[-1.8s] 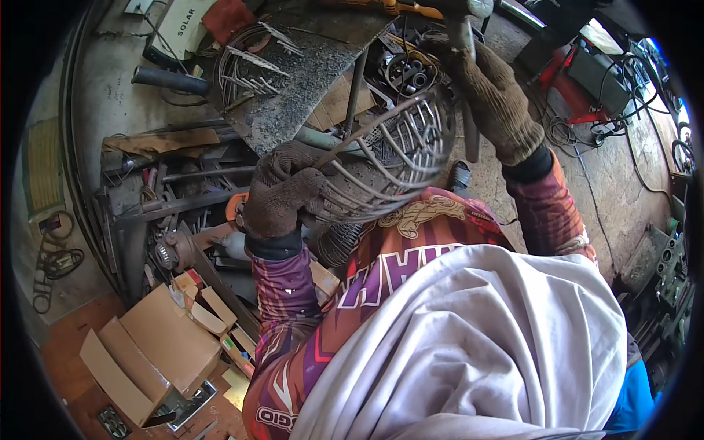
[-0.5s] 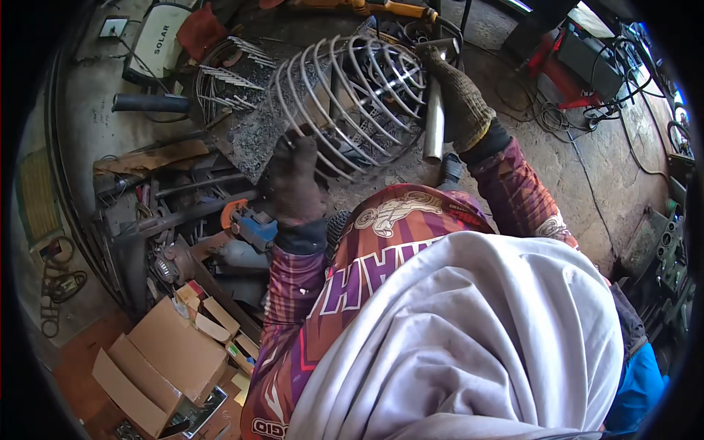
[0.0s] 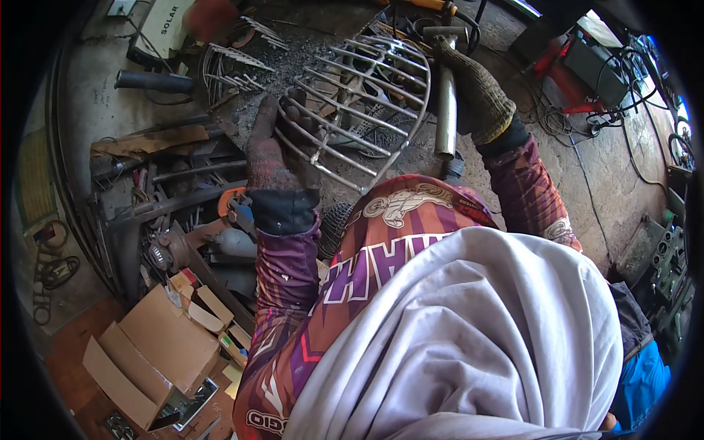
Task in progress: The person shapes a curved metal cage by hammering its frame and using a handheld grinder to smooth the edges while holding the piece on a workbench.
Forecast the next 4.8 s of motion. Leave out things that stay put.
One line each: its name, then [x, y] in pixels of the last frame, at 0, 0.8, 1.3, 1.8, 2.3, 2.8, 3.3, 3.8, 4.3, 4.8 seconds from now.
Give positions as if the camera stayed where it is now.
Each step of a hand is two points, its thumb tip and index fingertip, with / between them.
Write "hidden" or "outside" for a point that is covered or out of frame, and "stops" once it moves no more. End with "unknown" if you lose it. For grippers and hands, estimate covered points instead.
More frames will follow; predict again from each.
curved metal wire cage: [354, 112] [342, 114] [353, 123] [357, 109] [358, 117] [345, 87] [333, 92] [336, 95] [332, 99] [352, 125]
metal-handled hammer: [447, 84] [454, 104] [455, 102] [455, 114] [455, 114] [451, 102] [450, 95] [448, 93] [446, 94] [449, 87]
left hand: [264, 103]/[282, 96] [249, 123]/[283, 99] [251, 129]/[289, 107] [262, 97]/[291, 92] [272, 92]/[290, 89] [263, 109]/[283, 97] [250, 131]/[263, 121] [254, 130]/[268, 119] [248, 135]/[265, 122] [262, 124]/[286, 110]
right hand: [441, 47]/[423, 59] [455, 67]/[429, 80] [461, 67]/[435, 79] [455, 93]/[434, 111] [456, 85]/[437, 101] [435, 95]/[423, 97] [426, 104]/[415, 93] [422, 110]/[422, 101] [422, 106]/[418, 100] [435, 60]/[427, 68]

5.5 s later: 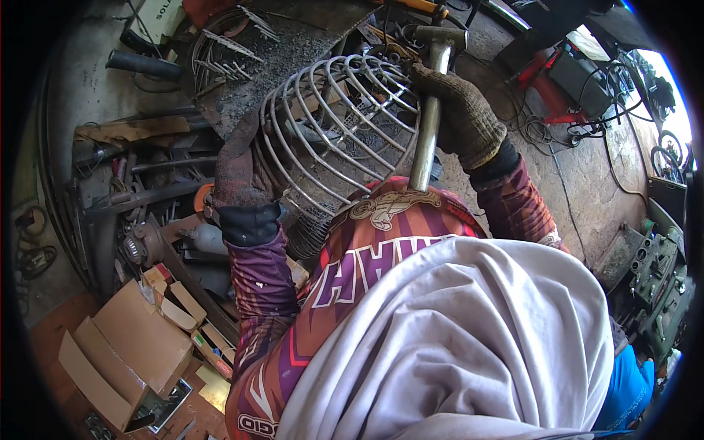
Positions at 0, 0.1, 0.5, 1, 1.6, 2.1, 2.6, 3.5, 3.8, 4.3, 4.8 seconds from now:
curved metal wire cage: [339, 130] [340, 130] [342, 125] [336, 103] [309, 105] [278, 132] [257, 109] [241, 63] [244, 68] [260, 64] [244, 60]
metal-handled hammer: [431, 99] [433, 100] [440, 103] [442, 99] [431, 84] [410, 72] [350, 20] [310, 5] stops
large orange angle grinder: [401, 2] [401, 2] [401, 2] [401, 2] [401, 2] [401, 2] [401, 2] [401, 2] [401, 2] outside outside
left hand: [246, 121]/[268, 107] [247, 119]/[269, 106] [258, 120]/[278, 108] [257, 134]/[271, 119] [228, 131]/[246, 114] [243, 145]/[223, 139] [183, 117]/[202, 108] [200, 50]/[207, 62] [214, 47]/[222, 55] [255, 32]/[244, 28] [343, 29]/[322, 14]
right hand: [422, 70]/[414, 80] [422, 67]/[414, 78] [427, 78]/[415, 80] [421, 103]/[416, 88] [411, 76]/[404, 81] [399, 77]/[403, 67] [335, 27]/[336, 12] [285, 36]/[288, 55] [360, 0]/outside [402, 11]/[409, 21] [399, 40]/[396, 32]

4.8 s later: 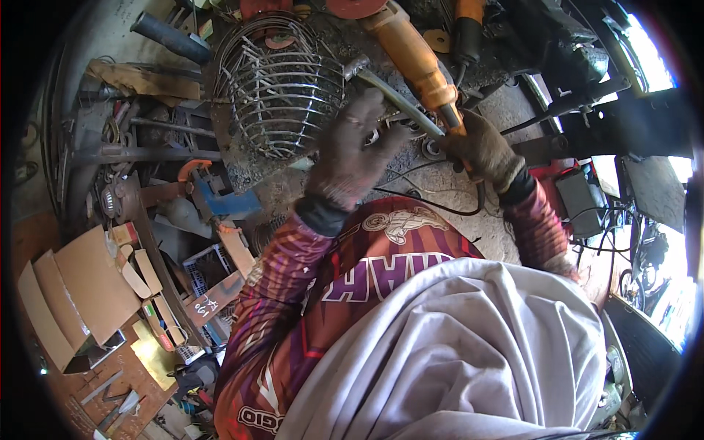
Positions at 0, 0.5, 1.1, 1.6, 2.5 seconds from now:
large orange angle grinder: [414, 59] [411, 84] [423, 90] [481, 96] [483, 154]
left hand: [399, 131]/[385, 97] [451, 129]/[441, 110] [467, 140]/[444, 112] [510, 163]/[480, 99] [321, 56]/[298, 54]
right hand: [441, 146]/[442, 129] [448, 189]/[437, 163] [444, 188]/[441, 160] [480, 125]/[463, 85] [470, 177]/[473, 137]

